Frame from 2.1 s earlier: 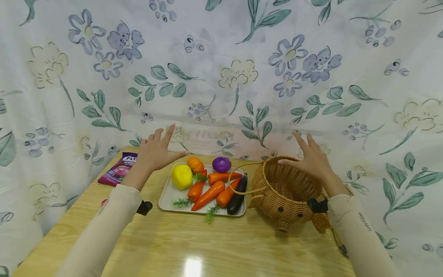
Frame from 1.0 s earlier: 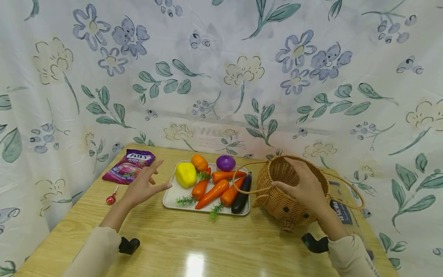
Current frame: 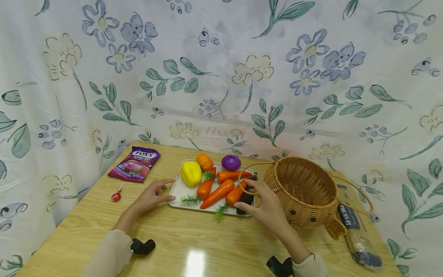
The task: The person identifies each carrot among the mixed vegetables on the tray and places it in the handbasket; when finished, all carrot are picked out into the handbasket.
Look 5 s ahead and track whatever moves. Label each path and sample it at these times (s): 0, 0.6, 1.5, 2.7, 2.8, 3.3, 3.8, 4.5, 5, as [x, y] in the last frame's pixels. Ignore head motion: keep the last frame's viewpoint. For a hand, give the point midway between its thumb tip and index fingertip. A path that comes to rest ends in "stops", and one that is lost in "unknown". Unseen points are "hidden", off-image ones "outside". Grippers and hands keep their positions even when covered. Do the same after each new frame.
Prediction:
orange toy carrot with green leaves: [206, 187] [206, 187] [206, 187] [202, 185] [202, 185] [207, 183] [211, 187] [218, 190] [229, 190]
right hand: [235, 193] [209, 192] [197, 186] [199, 185] [200, 185] [202, 189] [206, 189] [216, 193] [231, 193]

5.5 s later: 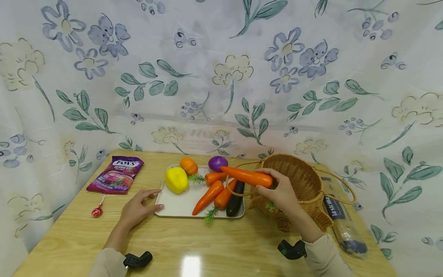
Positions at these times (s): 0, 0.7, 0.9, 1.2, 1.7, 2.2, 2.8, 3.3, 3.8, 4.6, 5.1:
orange toy carrot with green leaves: [248, 177] [280, 159] [286, 157] [291, 156] [290, 160] [287, 166] [282, 172] [280, 175] [279, 180] [281, 185] [282, 187]
right hand: [251, 179] [283, 160] [289, 157] [295, 155] [293, 157] [287, 162] [280, 168] [280, 174] [282, 181] [283, 187] [279, 179]

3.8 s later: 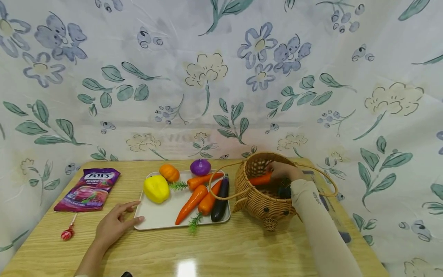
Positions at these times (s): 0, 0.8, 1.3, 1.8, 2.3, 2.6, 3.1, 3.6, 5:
orange toy carrot without leaves: [191, 205] [191, 205] [191, 205] [191, 205] [191, 205] [191, 205] [191, 205] [188, 206] [177, 208]
right hand: [266, 179] [266, 186] [262, 178] [258, 165] [217, 174] [194, 188] [187, 195] [188, 195] [177, 206]

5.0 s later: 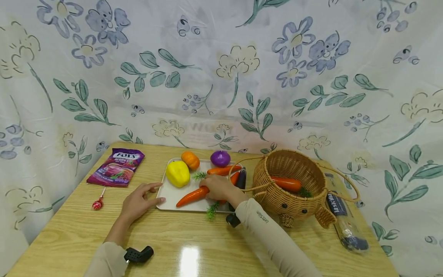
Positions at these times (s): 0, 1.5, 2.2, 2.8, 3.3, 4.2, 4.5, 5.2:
orange toy carrot without leaves: [196, 195] [211, 186] [234, 183] [252, 176] [269, 168] [295, 161] [294, 162] [285, 166]
right hand: [198, 193] [211, 187] [232, 185] [251, 177] [268, 170] [292, 163] [292, 164] [281, 167]

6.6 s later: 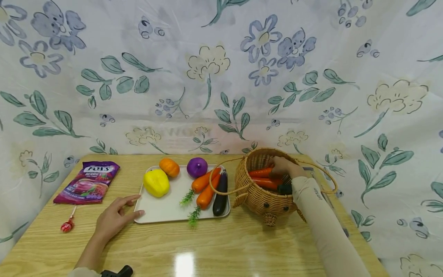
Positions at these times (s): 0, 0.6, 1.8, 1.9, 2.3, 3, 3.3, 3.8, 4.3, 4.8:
right hand: [264, 171] [260, 165] [207, 186] [201, 192] [190, 206] [191, 199] [194, 197] stops

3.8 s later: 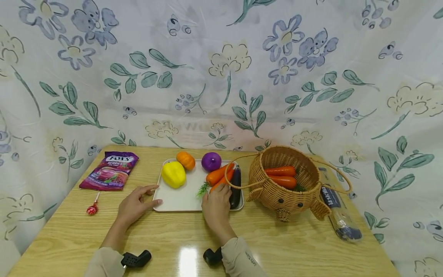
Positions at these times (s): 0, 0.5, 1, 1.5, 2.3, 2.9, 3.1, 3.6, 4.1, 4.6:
orange toy carrot with green leaves: [221, 183] [221, 182] [220, 182] [219, 184] [216, 194] [226, 197] [229, 197] [249, 184] [273, 165] [290, 155]
right hand: [210, 189] [209, 190] [210, 189] [210, 195] [215, 200] [228, 201] [233, 201] [254, 186] [279, 168] [296, 157]

